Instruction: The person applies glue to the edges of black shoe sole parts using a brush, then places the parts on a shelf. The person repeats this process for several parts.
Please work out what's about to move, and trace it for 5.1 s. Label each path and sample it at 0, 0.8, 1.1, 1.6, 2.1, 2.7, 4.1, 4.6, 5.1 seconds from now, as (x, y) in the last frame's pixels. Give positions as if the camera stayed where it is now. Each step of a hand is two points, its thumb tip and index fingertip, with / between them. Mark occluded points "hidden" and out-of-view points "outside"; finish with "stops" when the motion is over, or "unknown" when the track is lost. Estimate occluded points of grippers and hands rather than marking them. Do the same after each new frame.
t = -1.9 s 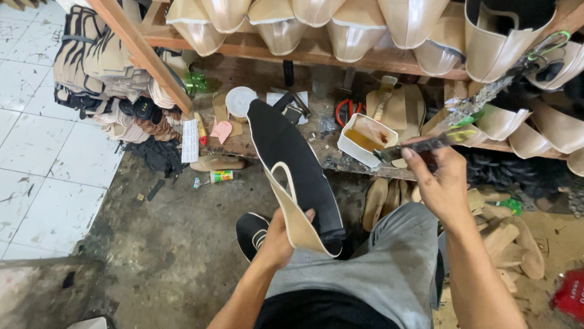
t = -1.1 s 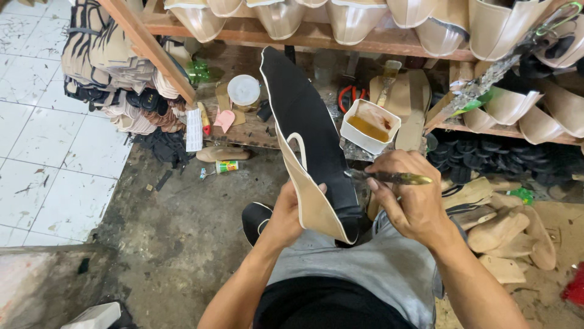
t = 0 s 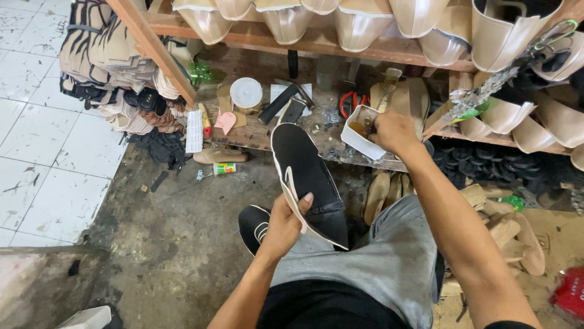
glue brush with yellow-tipped handle: (372, 126) (391, 176) (373, 182) (369, 187) (368, 185) (375, 179) (381, 117) (400, 183) (388, 161)
beige shoe upper with black lining: (308, 186) (309, 176) (322, 190) (334, 226) (333, 238) (326, 244) (306, 244) (319, 235) (326, 237)
left hand: (311, 196)/(307, 208) (316, 194)/(324, 190) (312, 184)/(310, 195) (314, 184)/(321, 180) (317, 186)/(318, 172) (320, 188)/(316, 168) (301, 189)/(300, 181) (314, 174)/(316, 167) (322, 179)/(320, 165)
right hand: (371, 136)/(382, 131) (374, 182)/(373, 170) (361, 192)/(365, 185) (362, 198)/(362, 187) (359, 196)/(360, 193) (359, 192)/(374, 200) (377, 124)/(390, 119) (377, 184)/(378, 172) (369, 173)/(369, 164)

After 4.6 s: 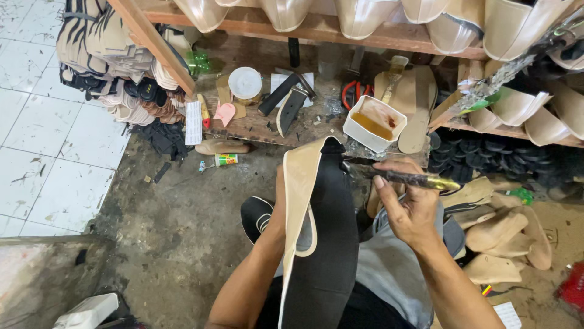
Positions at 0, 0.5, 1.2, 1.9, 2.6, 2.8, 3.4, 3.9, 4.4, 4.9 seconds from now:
glue brush with yellow-tipped handle: (403, 177) (391, 155) (449, 212) (412, 172) (413, 185) (412, 186) (401, 194) (376, 113) (416, 135) (403, 147)
beige shoe upper with black lining: (319, 228) (326, 231) (322, 184) (317, 199) (305, 189) (304, 191) (282, 180) (266, 210) (278, 191) (278, 189)
left hand: (315, 167)/(317, 159) (322, 173)/(321, 158) (285, 148)/(260, 127) (337, 195)/(338, 176) (321, 185)/(322, 168) (321, 187)/(323, 167) (299, 170)/(294, 157) (299, 199)/(305, 200) (308, 185)/(319, 194) (309, 185)/(319, 192)
right hand: (379, 178)/(381, 166) (371, 167)/(370, 158) (431, 214)/(433, 198) (386, 170)/(391, 160) (385, 194)/(384, 182) (386, 194)/(385, 184) (381, 202)/(378, 191) (374, 124)/(387, 120) (393, 149)/(390, 138) (384, 166)/(378, 155)

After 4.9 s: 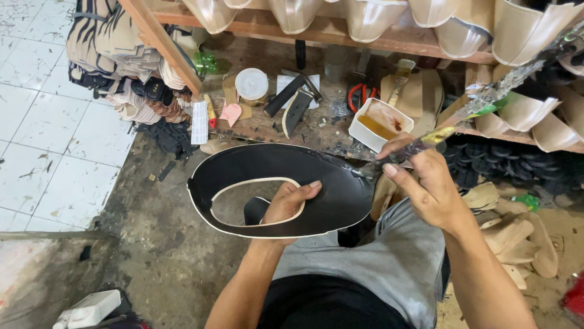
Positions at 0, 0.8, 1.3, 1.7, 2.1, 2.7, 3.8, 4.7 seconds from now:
glue brush with yellow-tipped handle: (409, 151) (428, 163) (407, 177) (404, 157) (391, 109) (417, 154) (398, 186) (407, 197)
beige shoe upper with black lining: (283, 190) (292, 225) (304, 229) (304, 230) (289, 222) (308, 206) (310, 195) (308, 182)
left hand: (313, 187)/(324, 194) (313, 184)/(317, 199) (315, 188)/(329, 192) (312, 195)/(324, 194) (326, 210)/(330, 212) (338, 193)/(333, 198) (326, 177)/(312, 198) (323, 175)/(309, 185)
right hand: (389, 169)/(384, 157) (399, 169)/(398, 158) (382, 181)/(381, 169) (385, 169)/(385, 160) (384, 123)/(394, 120) (391, 162)/(390, 152) (376, 200)/(374, 190) (378, 198)/(380, 188)

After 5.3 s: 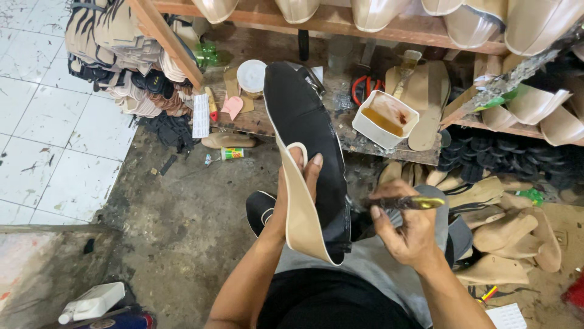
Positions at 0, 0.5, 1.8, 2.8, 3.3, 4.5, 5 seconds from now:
glue brush with yellow-tipped handle: (400, 203) (397, 198) (403, 196) outside outside hidden hidden
beige shoe upper with black lining: (308, 164) (308, 167) (301, 170) outside outside hidden hidden
left hand: (318, 155)/(302, 170) (318, 161)/(308, 167) (324, 145)/(316, 145) (299, 191)/(299, 177) (304, 191)/(307, 176) (282, 187)/(279, 169) (285, 186)/(281, 168)
right hand: (374, 207)/(375, 198) (374, 206)/(372, 196) (356, 229)/(409, 174) outside outside unknown

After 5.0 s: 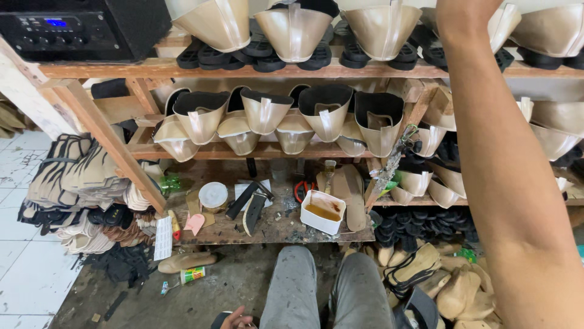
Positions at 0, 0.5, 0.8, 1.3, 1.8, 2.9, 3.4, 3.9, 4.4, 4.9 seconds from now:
glue brush with yellow-tipped handle: hidden (456, 11) (408, 207) (358, 291) (355, 296) (385, 231) (335, 193) (330, 190) (352, 224) (342, 233)
beige shoe upper with black lining: (224, 322) (224, 322) (224, 322) outside (219, 328) (290, 283) (261, 294) (248, 289) (254, 232) (259, 231)
left hand: (250, 293)/(245, 276) (246, 305)/(244, 288) outside outside outside (296, 303)/(300, 297) (289, 317)/(289, 307) (274, 316)/(278, 306) (295, 285)/(294, 289) (295, 279)/(293, 287)

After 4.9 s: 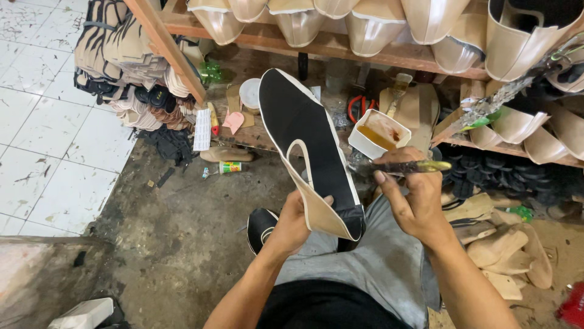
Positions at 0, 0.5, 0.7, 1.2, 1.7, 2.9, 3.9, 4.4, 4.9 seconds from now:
glue brush with yellow-tipped handle: (401, 167) (371, 189) (364, 193) (367, 193) (370, 180) (381, 119) (380, 176) (380, 194) (436, 237)
beige shoe upper with black lining: (310, 157) (317, 171) (325, 203) (334, 242) (340, 244) (310, 244) (327, 241) (312, 232) (319, 198)
left hand: (331, 200)/(327, 207) (322, 183)/(316, 192) (316, 181)/(309, 193) (318, 191)/(316, 173) (310, 182)/(316, 168) (298, 192)/(300, 180) (325, 186)/(323, 172) (302, 178)/(292, 161) (319, 188)/(314, 167)
right hand: (378, 175)/(377, 165) (365, 195)/(365, 183) (362, 200)/(360, 182) (362, 198)/(359, 180) (361, 190)/(362, 181) (378, 136)/(389, 130) (366, 183)/(366, 172) (374, 209)/(371, 203) (415, 235)/(419, 218)

